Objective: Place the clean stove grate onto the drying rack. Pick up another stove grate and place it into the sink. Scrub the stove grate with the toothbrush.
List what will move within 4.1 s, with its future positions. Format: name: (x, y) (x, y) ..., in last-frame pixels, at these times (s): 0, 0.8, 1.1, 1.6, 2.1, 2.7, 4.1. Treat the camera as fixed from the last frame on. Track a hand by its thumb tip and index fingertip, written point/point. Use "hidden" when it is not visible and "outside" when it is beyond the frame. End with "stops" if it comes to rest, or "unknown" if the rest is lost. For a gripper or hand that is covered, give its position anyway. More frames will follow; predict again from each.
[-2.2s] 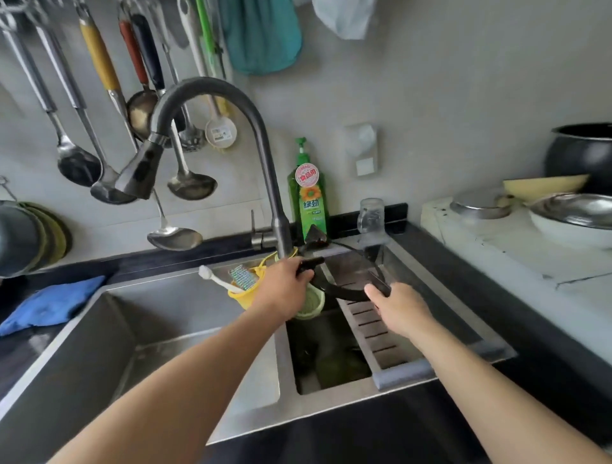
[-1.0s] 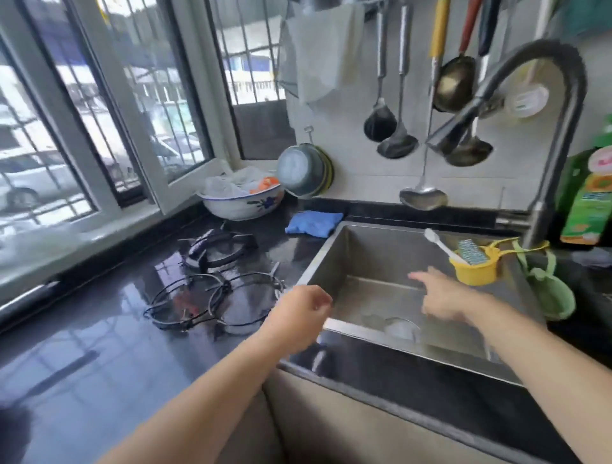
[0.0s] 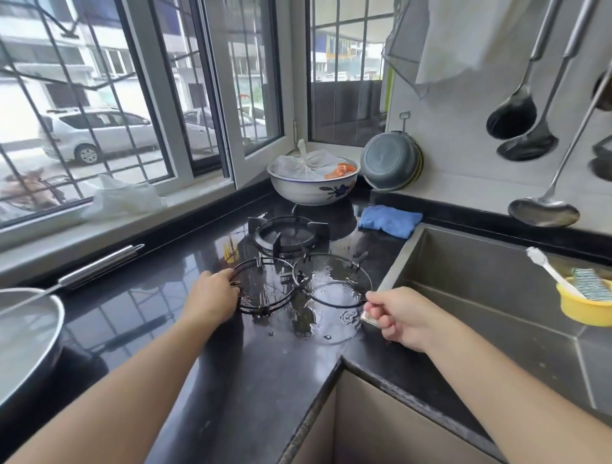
black wire ring grate: (332, 280) (572, 275) (590, 299) (567, 300) (549, 307) (503, 317) (537, 310)
black wire ring grate: (262, 284) (437, 262) (488, 311) (452, 305) (479, 296) stops
white toothbrush: (554, 272) (554, 272) (554, 272) (554, 272) (554, 272) (554, 272) (564, 296)
left hand: (235, 287)/(232, 276) (385, 259)/(380, 260) (439, 298)/(432, 298) (420, 305)/(417, 303) (480, 270)/(479, 289) (470, 270)/(469, 289) (494, 266)/(505, 280)
right hand: (365, 297)/(367, 309) (592, 301)/(598, 313) (599, 329)/(605, 339) (582, 330)/(583, 341) (572, 337)/(574, 349) (592, 327)/(583, 335) (572, 301)/(560, 268)

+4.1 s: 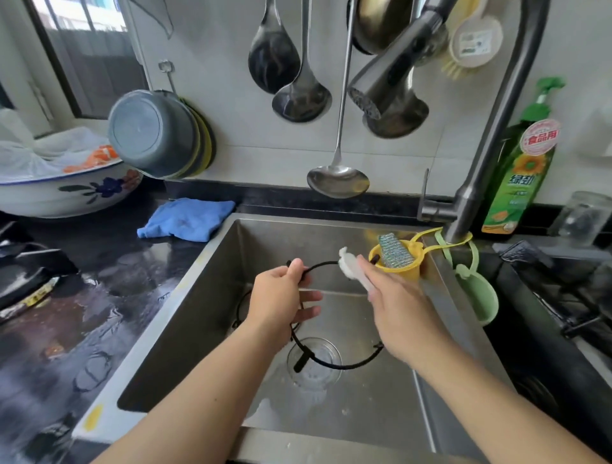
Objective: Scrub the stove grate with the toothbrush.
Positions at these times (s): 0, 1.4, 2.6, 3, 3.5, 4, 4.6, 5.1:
black wire ring grate: (337, 315) (348, 321) (326, 310) (327, 308) (323, 308) (324, 307) (322, 309) (319, 305)
white toothbrush: (366, 280) (331, 280) (372, 290) (379, 270) (380, 268) (381, 266) (368, 279) (377, 272)
left hand: (297, 261)/(312, 274) (300, 264)/(320, 278) (280, 246)/(298, 262) (275, 246)/(294, 262) (280, 242)/(295, 262) (276, 242)/(293, 262) (278, 244)/(293, 264) (271, 246)/(288, 264)
right hand: (372, 286)/(356, 248) (343, 298)/(323, 254) (373, 287)/(356, 265) (381, 272)/(371, 252) (382, 269)/(375, 250) (384, 267)/(378, 248) (372, 277)/(364, 260) (379, 273)/(373, 256)

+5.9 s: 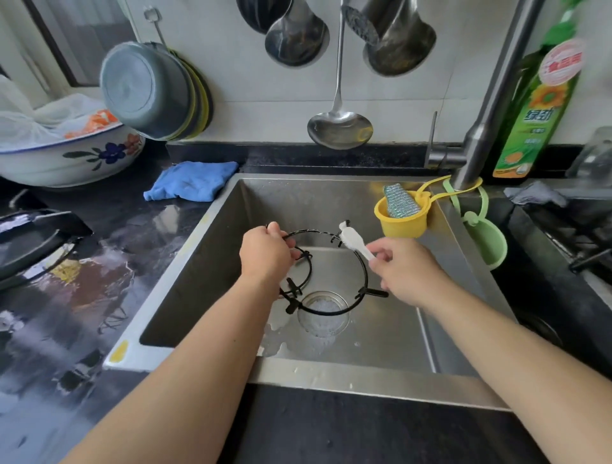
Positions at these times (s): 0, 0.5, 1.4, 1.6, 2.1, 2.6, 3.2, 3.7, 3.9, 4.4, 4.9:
black wire ring grate: (322, 273) (326, 297) (320, 259) (319, 252) (305, 245) (313, 246) (301, 243) (301, 238) (303, 223) (303, 199) (300, 210)
white toothbrush: (369, 255) (379, 256) (362, 241) (364, 232) (361, 250) (362, 235) (353, 256) (354, 248) (358, 215) (325, 249) (352, 236)
left hand: (267, 225)/(283, 237) (304, 252)/(312, 258) (280, 222)/(293, 225) (276, 213)/(290, 217) (265, 204)/(281, 209) (273, 201)/(286, 208) (263, 197)/(277, 206) (261, 194)/(275, 202) (263, 182)/(277, 188) (256, 173)/(272, 178) (255, 179)/(271, 187)
right hand: (375, 259)/(362, 254) (380, 260)/(376, 265) (366, 239)/(371, 249) (365, 229)/(370, 244) (360, 247)/(365, 262) (365, 238)/(363, 249) (351, 253)/(359, 268) (352, 247)/(362, 263) (358, 211)/(361, 233) (324, 248)/(328, 263) (354, 240)/(360, 247)

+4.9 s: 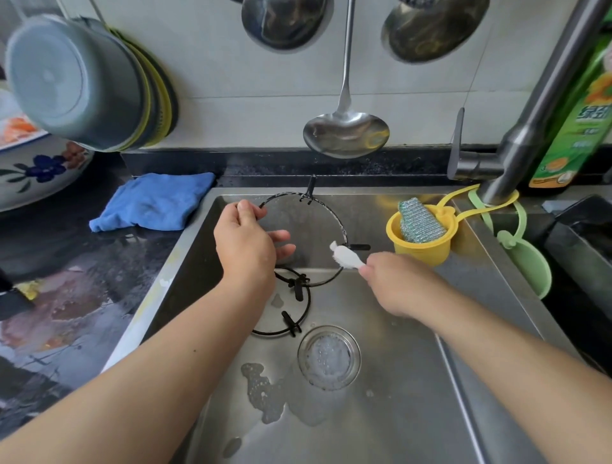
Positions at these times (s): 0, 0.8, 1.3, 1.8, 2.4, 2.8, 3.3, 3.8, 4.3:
black wire ring grate: (298, 239) (303, 252) (314, 255) (301, 254) (285, 248) (289, 248) (290, 251) (289, 251) (298, 263)
white toothbrush: (364, 268) (366, 280) (358, 287) (364, 279) (367, 284) (363, 281) (369, 284) (368, 283) (379, 238)
left hand: (237, 202)/(259, 211) (265, 193)/(283, 207) (276, 196)/(293, 211) (259, 195)/(277, 209) (240, 192)/(262, 208) (239, 192)/(260, 208) (243, 192)/(265, 209) (243, 190)/(267, 206) (252, 201)/(274, 218)
right hand: (367, 273)/(376, 283) (364, 277)/(377, 288) (353, 286)/(369, 292) (362, 277)/(379, 291) (364, 282)/(378, 295) (359, 278)/(372, 298) (366, 282)/(378, 303) (363, 280)/(376, 301) (377, 235)/(382, 260)

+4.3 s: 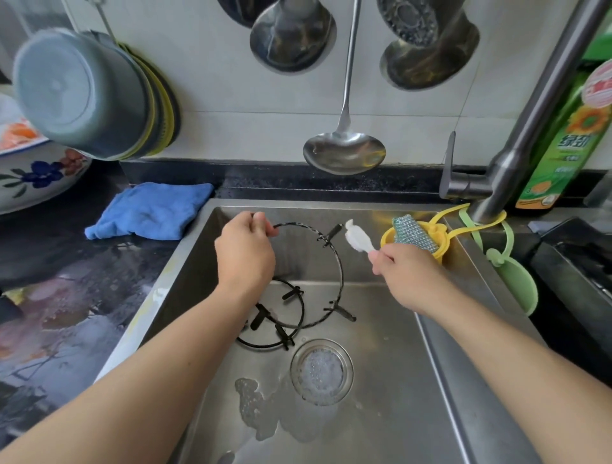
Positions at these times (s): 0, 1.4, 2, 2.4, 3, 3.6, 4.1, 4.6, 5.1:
black wire ring grate: (295, 276) (307, 312) (335, 275) (320, 256) (322, 266) (319, 263) (322, 267) (306, 259) (301, 250)
white toothbrush: (374, 253) (368, 250) (401, 264) (388, 251) (376, 258) (384, 252) (376, 276) (379, 278) (360, 302)
left hand: (252, 213)/(272, 230) (281, 237)/(292, 255) (273, 233)/(283, 252) (274, 240)/(288, 252) (277, 239)/(290, 253) (275, 236)/(289, 249) (291, 227)/(291, 248) (265, 229)/(271, 243) (256, 222)/(265, 242)
right hand: (373, 249)/(376, 275) (351, 246)/(367, 265) (377, 252)/(368, 265) (378, 239)/(373, 274) (382, 258)/(386, 266) (388, 252)/(391, 263) (377, 282)/(386, 283) (393, 290)/(382, 291) (364, 302)/(360, 321)

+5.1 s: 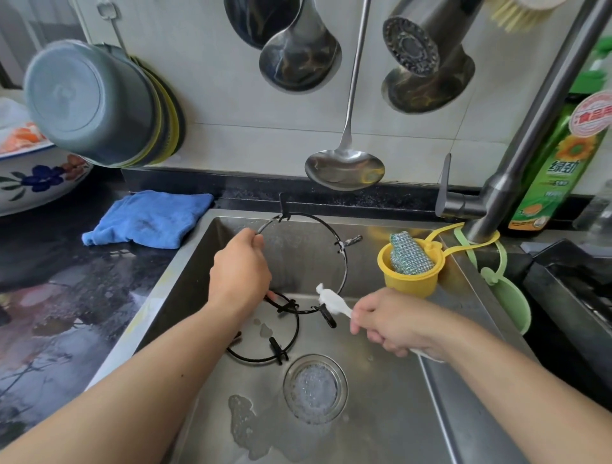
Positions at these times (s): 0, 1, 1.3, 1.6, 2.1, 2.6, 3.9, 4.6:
black wire ring grate: (299, 263) (287, 236) (298, 246) (300, 253) (290, 315) (312, 317) (333, 375) (312, 290)
white toothbrush: (357, 317) (340, 296) (310, 320) (321, 321) (401, 296) (396, 289) (402, 313) (404, 322)
left hand: (256, 234)/(263, 254) (236, 228)/(250, 241) (248, 246)/(264, 255) (251, 251)/(265, 261) (241, 288)/(254, 303) (250, 298)/(268, 308) (307, 290)/(302, 290) (237, 264)/(267, 278)
right hand: (361, 317)/(356, 336) (341, 296)/(338, 316) (310, 316)/(305, 335) (319, 318)/(320, 338) (412, 304)/(402, 320) (404, 293)/(394, 314) (377, 312)/(374, 325) (374, 299)/(366, 315)

